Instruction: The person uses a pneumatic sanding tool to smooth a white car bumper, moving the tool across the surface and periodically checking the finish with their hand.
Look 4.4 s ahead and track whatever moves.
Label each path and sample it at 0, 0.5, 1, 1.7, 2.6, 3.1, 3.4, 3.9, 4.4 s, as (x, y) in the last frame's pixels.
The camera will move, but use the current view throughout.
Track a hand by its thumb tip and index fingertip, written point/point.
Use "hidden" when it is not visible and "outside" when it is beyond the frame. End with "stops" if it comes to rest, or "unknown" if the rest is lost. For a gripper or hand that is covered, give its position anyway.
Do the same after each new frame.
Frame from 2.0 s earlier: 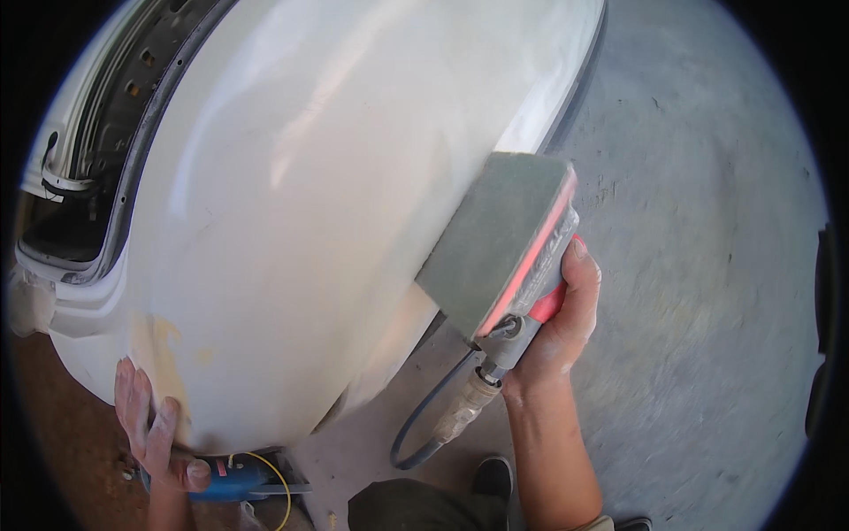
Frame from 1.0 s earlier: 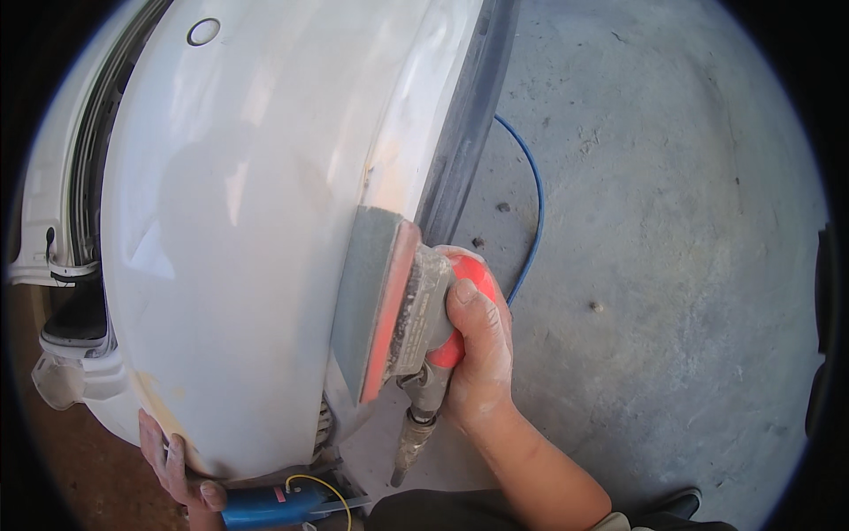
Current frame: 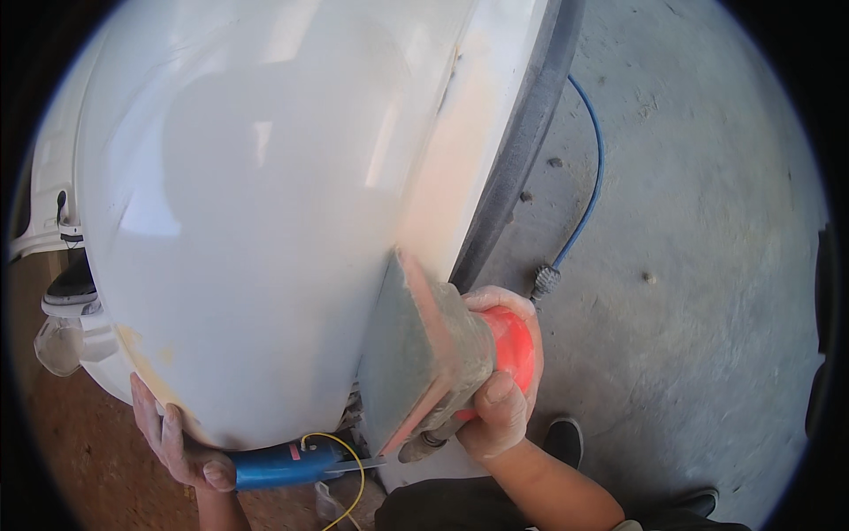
red and grey pneumatic sander: (462, 356) (651, 38) (456, 381) (449, 337) (550, 86) (562, 251) (451, 167) (431, 136) (464, 131)
blue air hose: (598, 186) (514, 356) (610, 219) (534, 149) (650, 287) (680, 90) (689, 92) (680, 50) (671, 48)
left hand: (210, 472)/(162, 399) (207, 464)/(163, 390) (208, 467)/(157, 392) (214, 474)/(161, 387) (204, 462)/(159, 389) (199, 455)/(161, 405) (208, 455)/(170, 407) (218, 454)/(182, 405) (218, 450)/(186, 399)
right hand: (497, 371)/(468, 289) (699, 43)/(638, 49) (476, 402)/(471, 383) (474, 383)/(428, 369) (570, 137)/outside (530, 333)/(634, 178) (386, 312)/(547, 124) (389, 228)/(552, 81) (422, 196)/(550, 85)

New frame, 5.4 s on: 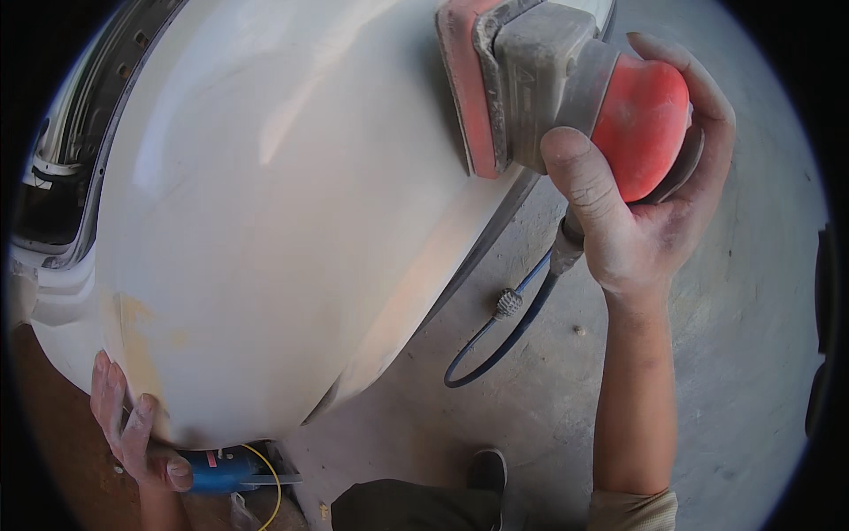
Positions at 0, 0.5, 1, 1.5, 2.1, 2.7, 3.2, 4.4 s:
red and grey pneumatic sander: (564, 100) (612, 98) (589, 75) (374, 377) (503, 168) (634, 86) (650, 248) (435, 375)
blue air hose: (478, 339) (523, 315) (495, 325) (606, 185) (631, 106) (604, 229) (570, 314) (576, 276)
right hand: (536, 127)/(647, 41) (580, 162)/(709, 70) (555, 124)/(673, 49) (403, 391)/(398, 410) (488, 240)/(591, 169) (568, 118)/(700, 109) (673, 248)/(662, 243) (453, 402)/(444, 335)

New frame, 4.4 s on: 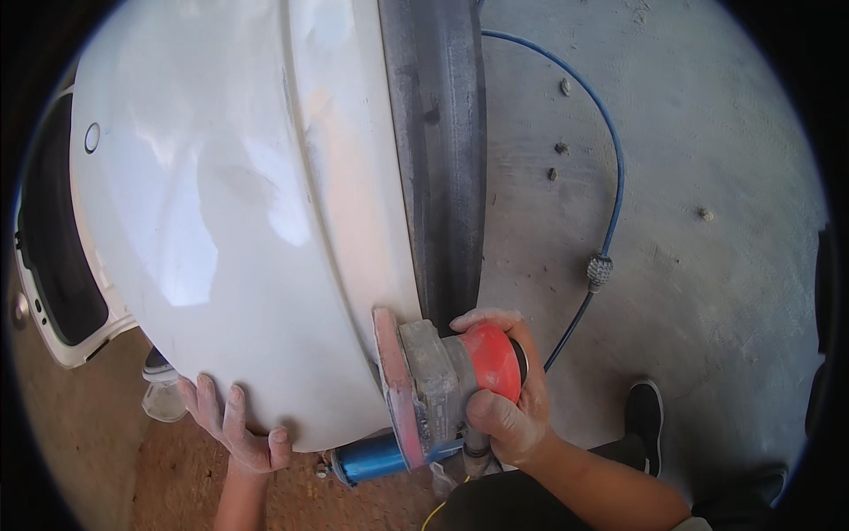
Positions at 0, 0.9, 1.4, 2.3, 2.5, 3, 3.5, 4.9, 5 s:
red and grey pneumatic sander: (444, 378) (360, 431) (420, 394) (434, 366) (418, 376) (406, 372) (620, 262) (594, 349) (589, 356)
green sandpaper sheet: hidden hidden (371, 399) (384, 369) (366, 381) (348, 380) (561, 231) (590, 502) (568, 493)
blue air hose: (620, 186) (578, 159) (544, 177) (522, 168) (531, 159) (543, 147) (507, 389) (534, 196) (526, 206)
left hand: (266, 434)/(230, 387) (275, 445)/(247, 397) (269, 449)/(239, 394) (271, 452)/(243, 396) (271, 456)/(242, 400) (268, 456)/(239, 402) (298, 405)/(271, 348) (469, 507)/(449, 497) (461, 483)/(434, 477)
right hand: (456, 408)/(465, 325) (365, 478)/(389, 359) (429, 433)/(447, 333) (434, 403)/(451, 312) (416, 417)/(442, 319) (398, 396)/(427, 303) (668, 218)/(595, 194) (624, 404)/(554, 334) (614, 421)/(544, 327)

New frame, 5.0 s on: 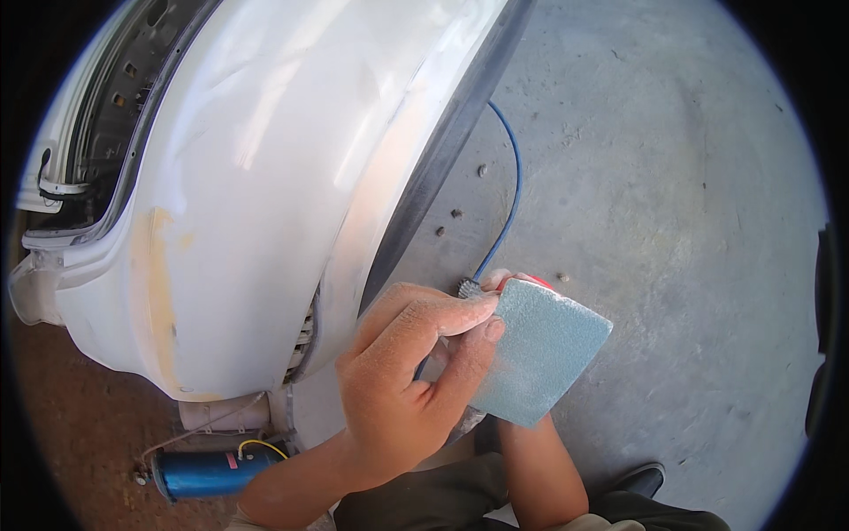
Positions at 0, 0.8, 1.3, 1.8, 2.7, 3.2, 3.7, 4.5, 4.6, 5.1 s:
red and grey pneumatic sander: (528, 281) (509, 310) (511, 309) (509, 312) (509, 325) (486, 313) (501, 324) (366, 323) (368, 327) (371, 308)
green sandpaper sheet: (541, 352) (467, 347) (464, 345) (468, 348) (542, 367) (480, 361) (491, 369) (414, 346) (410, 344) (325, 315)
blue air hose: (516, 192) (523, 209) (528, 209) (522, 210) (516, 206) (507, 216) (503, 225) (509, 179) (509, 179) (493, 159)
left hand: (486, 328)/(483, 304) (427, 315)/(420, 309) (431, 307)/(427, 299) (433, 319)/(424, 304) (503, 341)/(493, 326) (426, 378)/(414, 349) (292, 266)/(308, 264) (154, 325)/(148, 216) (155, 327)/(150, 218) (160, 334)/(159, 233)
right hand: (549, 317)/(493, 272) (523, 307)/(481, 295) (525, 308)/(475, 292) (524, 320)/(456, 297) (515, 338)/(474, 333) (503, 322)/(451, 313) (497, 333)/(470, 324) (398, 349)/(377, 306) (399, 349)/(376, 308) (402, 312)/(386, 294)

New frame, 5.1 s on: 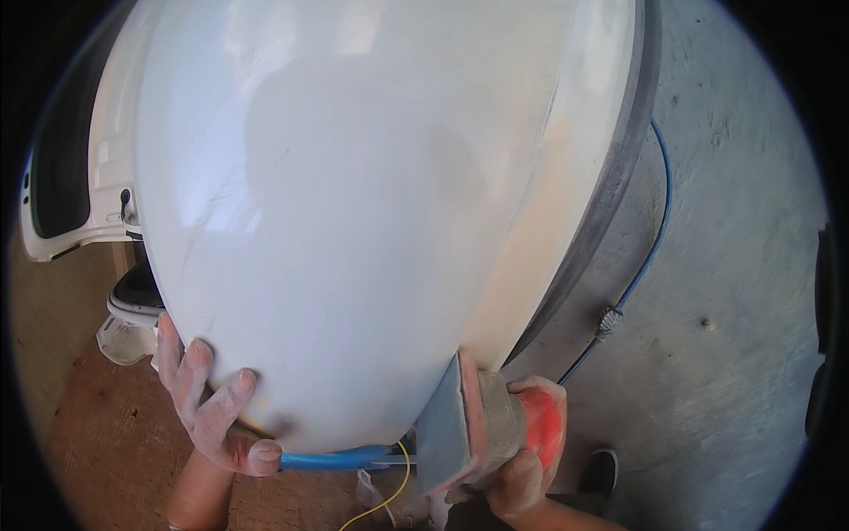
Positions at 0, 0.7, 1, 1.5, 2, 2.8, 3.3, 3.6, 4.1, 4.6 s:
red and grey pneumatic sander: (494, 422) (536, 353) (571, 320) (650, 218) (587, 320) (676, 345) (587, 393) (471, 431) (484, 428) (487, 419)
green sandpaper sheet: (442, 427) (469, 348) (502, 302) (581, 190) (524, 297) (644, 307) (537, 384) hidden hidden hidden
blue air hose: (663, 226) (695, 227) (705, 216) (693, 135) (688, 209) (692, 185) (689, 261) (681, 260) (679, 272) (674, 277)
left hand: (265, 451)/(240, 363) (259, 439)/(238, 357) (267, 435)/(244, 356) (274, 429)/(255, 352) (271, 430)/(247, 346) (317, 420)/(283, 329) (404, 409)/(417, 380) (290, 440)/(280, 382) (283, 451)/(264, 379) (284, 447)/(264, 376)
right hand: (520, 463)/(516, 382) (555, 370)/(555, 309) (613, 306)/(578, 279) (709, 184)/(623, 176) (640, 298)/(572, 266) (712, 349)/(668, 309) (602, 430)/(601, 357) (438, 479)/(529, 400) (442, 461)/(552, 390) (442, 465)/(553, 374)

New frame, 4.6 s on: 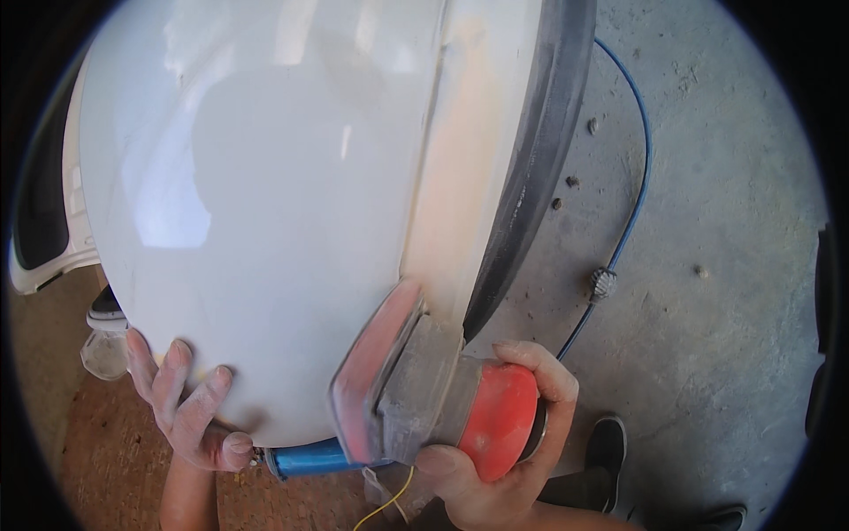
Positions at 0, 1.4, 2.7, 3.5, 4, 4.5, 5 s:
red and grey pneumatic sander: (431, 392) (415, 385) hidden (747, 331) (633, 420) (608, 361) (496, 449)
blue air hose: (645, 186) (665, 180) (531, 396) (604, 246) (536, 316) (632, 201) (558, 330)
left hand: (236, 440)/(212, 367) (215, 430)/(196, 360) (513, 327)/(464, 260) (556, 387)/(502, 321) (538, 399)/(503, 357) (558, 486)/(562, 427) (484, 477)/(548, 452)
right hand: (379, 450)/(513, 330) (396, 426)/(475, 316) unknown

